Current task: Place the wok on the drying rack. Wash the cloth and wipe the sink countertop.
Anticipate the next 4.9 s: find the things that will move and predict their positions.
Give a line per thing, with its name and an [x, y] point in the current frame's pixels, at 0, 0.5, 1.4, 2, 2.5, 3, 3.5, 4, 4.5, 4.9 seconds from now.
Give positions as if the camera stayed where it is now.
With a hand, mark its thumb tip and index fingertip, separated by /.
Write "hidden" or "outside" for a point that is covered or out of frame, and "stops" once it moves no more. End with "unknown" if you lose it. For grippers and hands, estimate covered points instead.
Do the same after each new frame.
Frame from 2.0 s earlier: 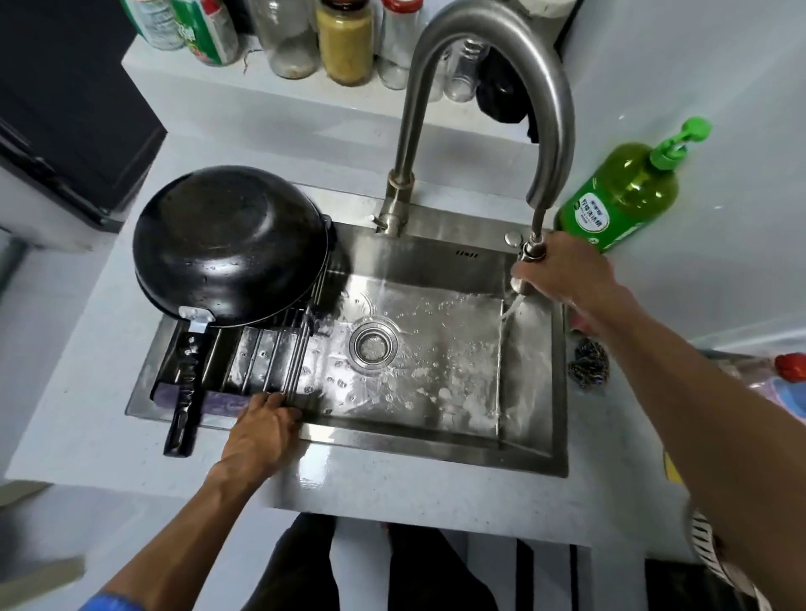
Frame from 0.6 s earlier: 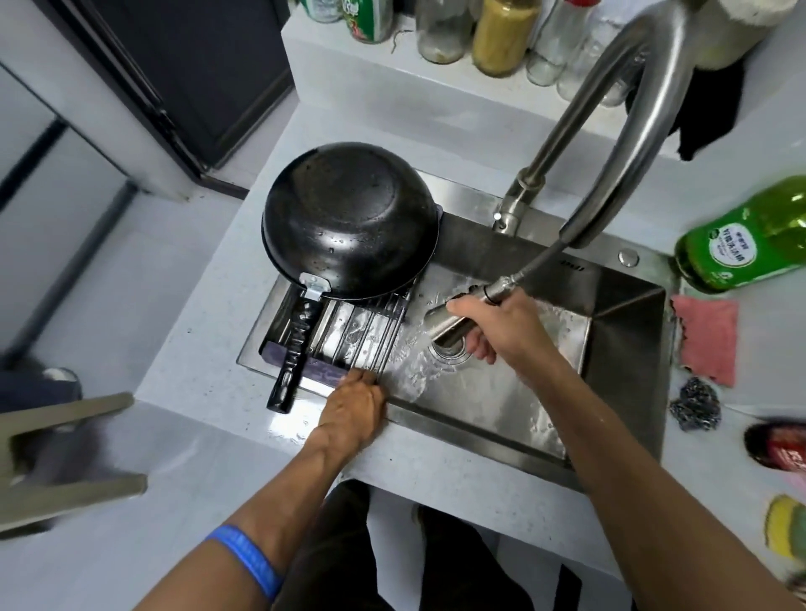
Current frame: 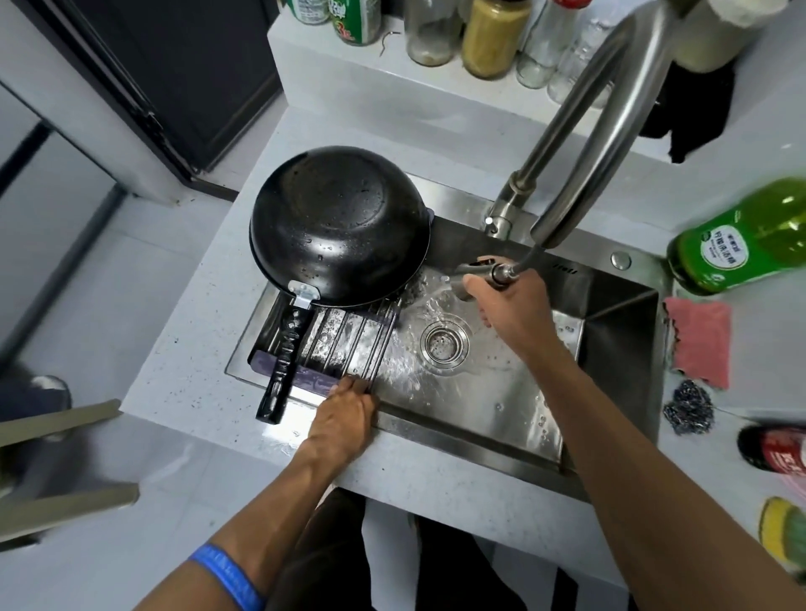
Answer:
steel pull-out faucet spray head: [479, 276] [619, 291] [568, 362] [536, 343] [571, 272] [565, 279] stops
pink and green cloth: [699, 340] [699, 340] [699, 340] [699, 340] [699, 340] [699, 340] [681, 313] [500, 344] [509, 349] [523, 355]
left hand: [380, 404]/[379, 407] [381, 412]/[384, 402] [363, 398]/[381, 382] [366, 402]/[377, 367] [408, 402]/[412, 369] [512, 419]/[518, 393] [528, 405]/[538, 397] [508, 320]/[505, 327] [453, 322]/[458, 322] [514, 328]/[534, 339]
right hand: [468, 285]/[466, 290] [603, 295]/[607, 298] [547, 353]/[554, 369] [519, 336]/[526, 328] [550, 249]/[558, 247] [679, 352]/[689, 333] [686, 313]/[682, 312] [504, 325]/[500, 320] [552, 330]/[516, 327] [528, 330]/[539, 333]

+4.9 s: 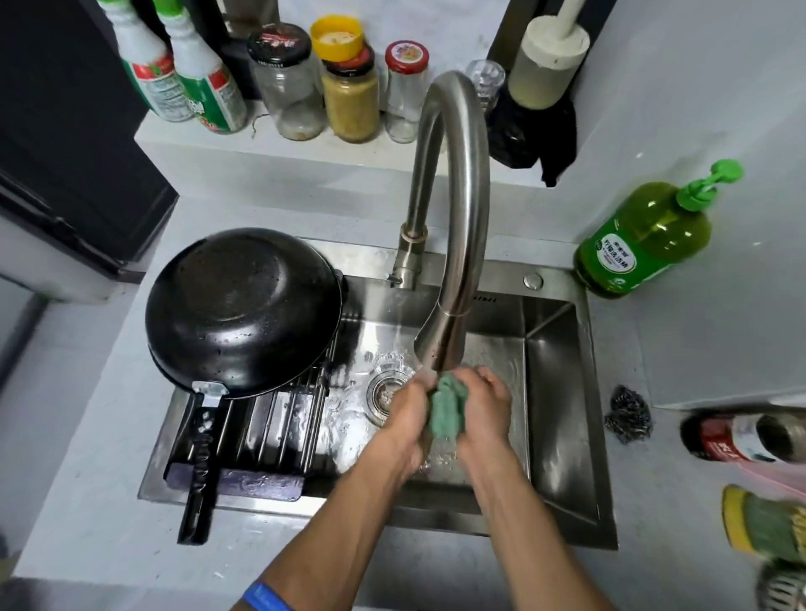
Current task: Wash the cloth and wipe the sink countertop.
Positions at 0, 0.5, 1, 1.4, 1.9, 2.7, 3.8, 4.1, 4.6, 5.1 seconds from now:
pink and green cloth: [446, 407] [433, 405] hidden hidden hidden [472, 494] [603, 574] [605, 561] [584, 566] [599, 539]
left hand: [434, 379]/[455, 386] [430, 375]/[432, 369] [422, 365]/[437, 379] [400, 361]/[412, 374] [413, 414]/[429, 419] [479, 457]/[479, 452] [608, 597]/[589, 536] [559, 572]/[568, 555] outside/[545, 608] [424, 595]/[434, 592]
right hand: [445, 380]/[452, 383] [438, 372]/[438, 373] [431, 367]/[429, 357] [413, 386]/[410, 383] [449, 397]/[450, 411] [492, 526]/[495, 514] [630, 581]/[622, 514] [665, 580]/[666, 540] [643, 538]/[643, 518] [542, 567]/[574, 521]

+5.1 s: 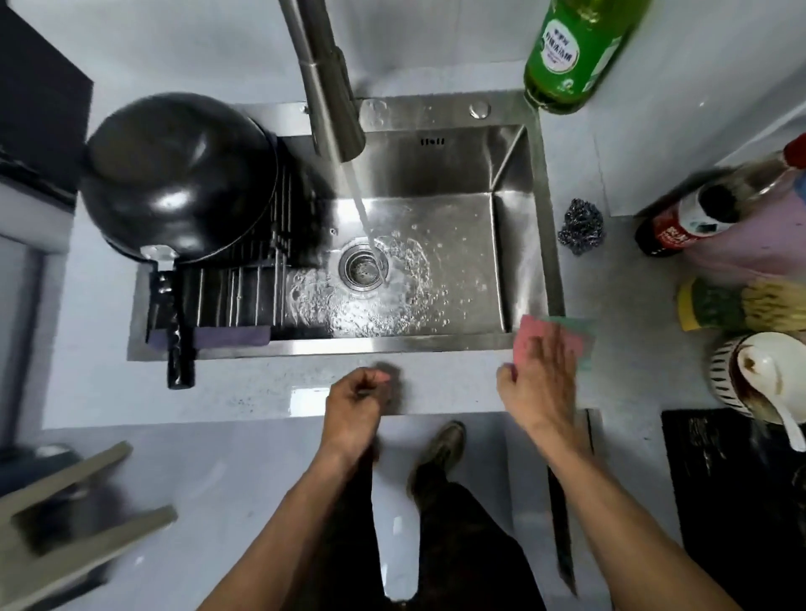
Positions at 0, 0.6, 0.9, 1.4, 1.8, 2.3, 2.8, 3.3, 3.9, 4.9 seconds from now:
pink and green cloth: [552, 341] [322, 369] [289, 372] [141, 366] [122, 371] [47, 387] [37, 325] [63, 206] [74, 110] [38, 104]
black wok: [179, 179] [179, 179] [166, 180] [164, 178] [188, 184] [193, 186] [193, 188] [193, 188] [187, 189] [193, 218]
left hand: [381, 392]/[387, 386] [189, 381]/[160, 373] [180, 370]/[165, 370] [172, 373]/[162, 371] [171, 400]/[169, 365] [79, 409]/[72, 372] [83, 365]/[85, 323] [86, 239]/[104, 217] [94, 128]/[103, 107] [70, 171]/[91, 174]
right hand: [497, 369]/[527, 328] [316, 394]/[328, 345] [303, 396]/[323, 356] [181, 375]/[179, 358] [165, 353]/[187, 342] [169, 361]/[190, 352] [90, 357]/[90, 321] [63, 255]/[67, 251] [97, 105]/[115, 100] [162, 146]/[235, 139]

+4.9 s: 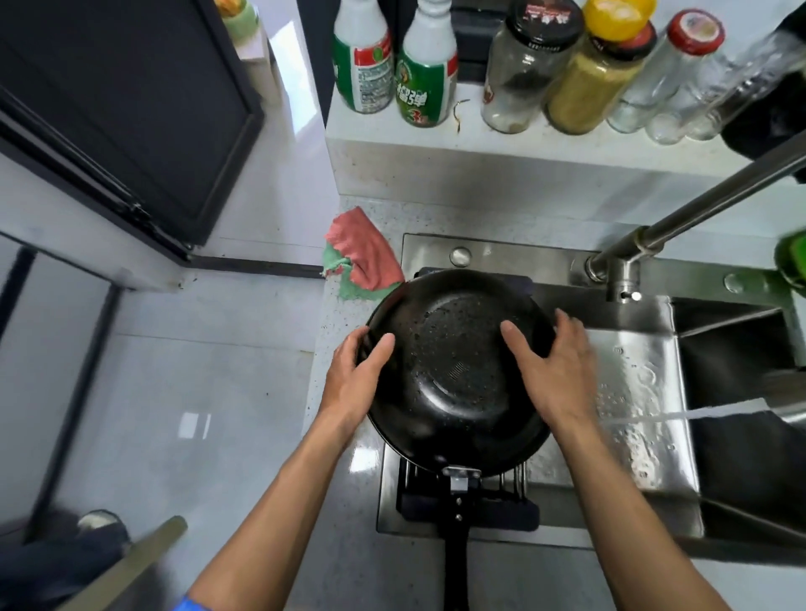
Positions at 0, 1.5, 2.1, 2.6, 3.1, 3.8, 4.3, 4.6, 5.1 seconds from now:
pink and green cloth: [360, 254] [576, 263] [678, 471] [766, 491] [765, 435] [735, 454] [716, 466] [791, 479] outside
left hand: [395, 337]/[380, 324] [377, 291]/[375, 258] [662, 496]/[675, 475] [701, 462]/[712, 455] [682, 413]/[699, 415] [685, 411]/[697, 424] [650, 420]/[689, 439] [702, 473]/[722, 473] outside
right hand: [503, 326]/[546, 312] [577, 284]/[566, 279] [675, 461]/[666, 442] [730, 419]/[749, 444] [738, 398]/[731, 383] [681, 409]/[645, 413] [686, 427]/[668, 419] [731, 446]/[747, 463] outside

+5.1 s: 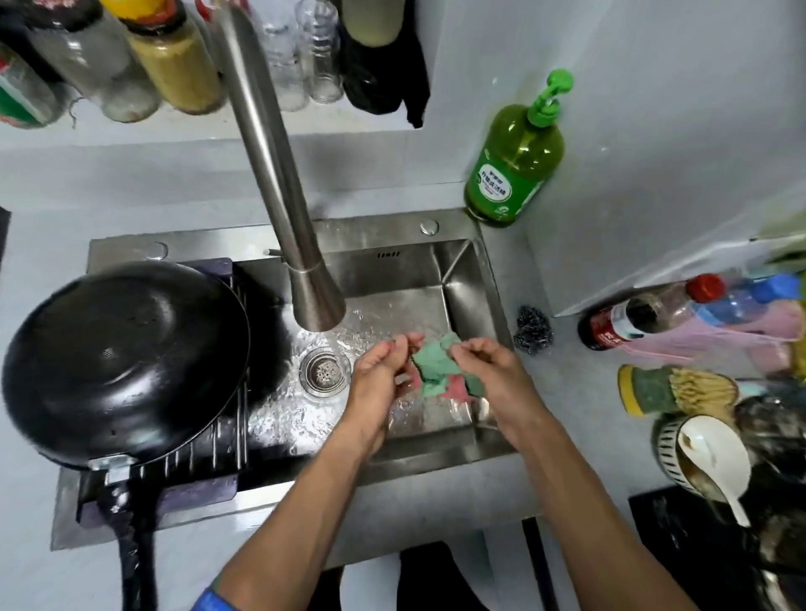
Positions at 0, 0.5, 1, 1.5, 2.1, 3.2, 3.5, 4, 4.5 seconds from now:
pink and green cloth: [438, 368] [519, 369] [548, 378] [545, 377] [490, 243] [496, 245] [473, 214] [351, 226] [345, 220]
steel wool scrubber: [531, 330] [531, 330] [531, 330] [543, 334] [488, 311] [536, 317] stops
green dish soap pump bottle: [514, 164] [514, 164] [514, 164] [514, 164] [514, 164] [482, 171] [436, 278] [412, 325] [419, 338]
left hand: [407, 340]/[426, 340] [515, 360]/[506, 348] [524, 375]/[512, 363] [537, 335]/[548, 320] [478, 316]/[473, 310] [501, 147]/[484, 131] [467, 256]/[456, 235] [431, 313]/[422, 287] [438, 323]/[424, 295]
right hand: [460, 346]/[457, 349] [548, 317]/[508, 326] [587, 380]/[591, 361] [543, 408]/[540, 394] [485, 255]/[488, 233] [494, 271]/[485, 251] [468, 241]/[458, 219] [348, 235]/[326, 224] [331, 228]/[328, 199]

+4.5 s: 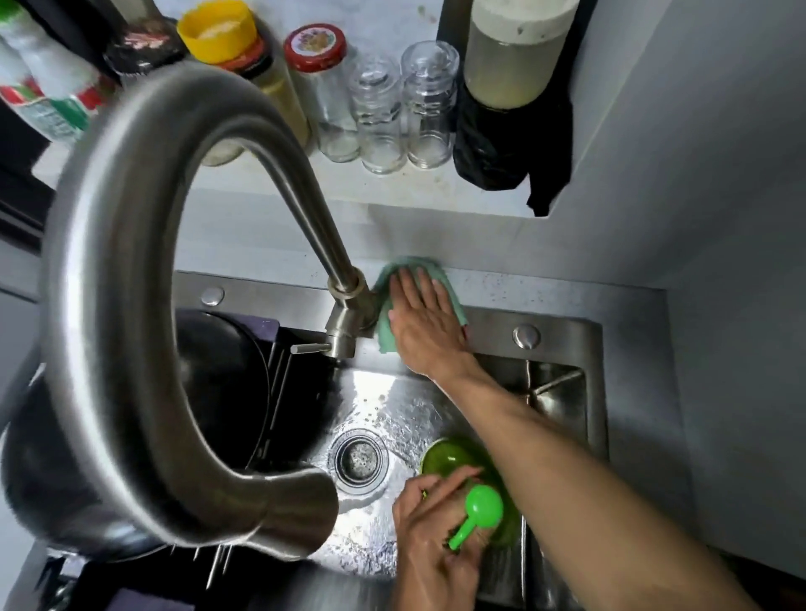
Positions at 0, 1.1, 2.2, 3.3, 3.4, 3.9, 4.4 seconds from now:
pink and green cloth: [416, 300] [626, 407] [455, 524] [312, 497] [322, 505] hidden hidden
steel wool scrubber: [673, 565] [673, 565] [666, 516] [621, 422] stops
green dish soap pump bottle: [471, 491] [649, 292] [689, 290] stops
left hand: [498, 513]/[485, 467] [728, 298]/[715, 259] [446, 499]/[471, 501] [284, 494]/[298, 502] [287, 492]/[306, 496] [359, 497]/[363, 489] [333, 482]/[348, 504]
right hand: [395, 309]/[402, 270] [590, 423]/[625, 379] [596, 538]/[606, 480] [351, 486]/[335, 495] [360, 487]/[350, 499] [360, 483]/[361, 463] [348, 485]/[341, 479]

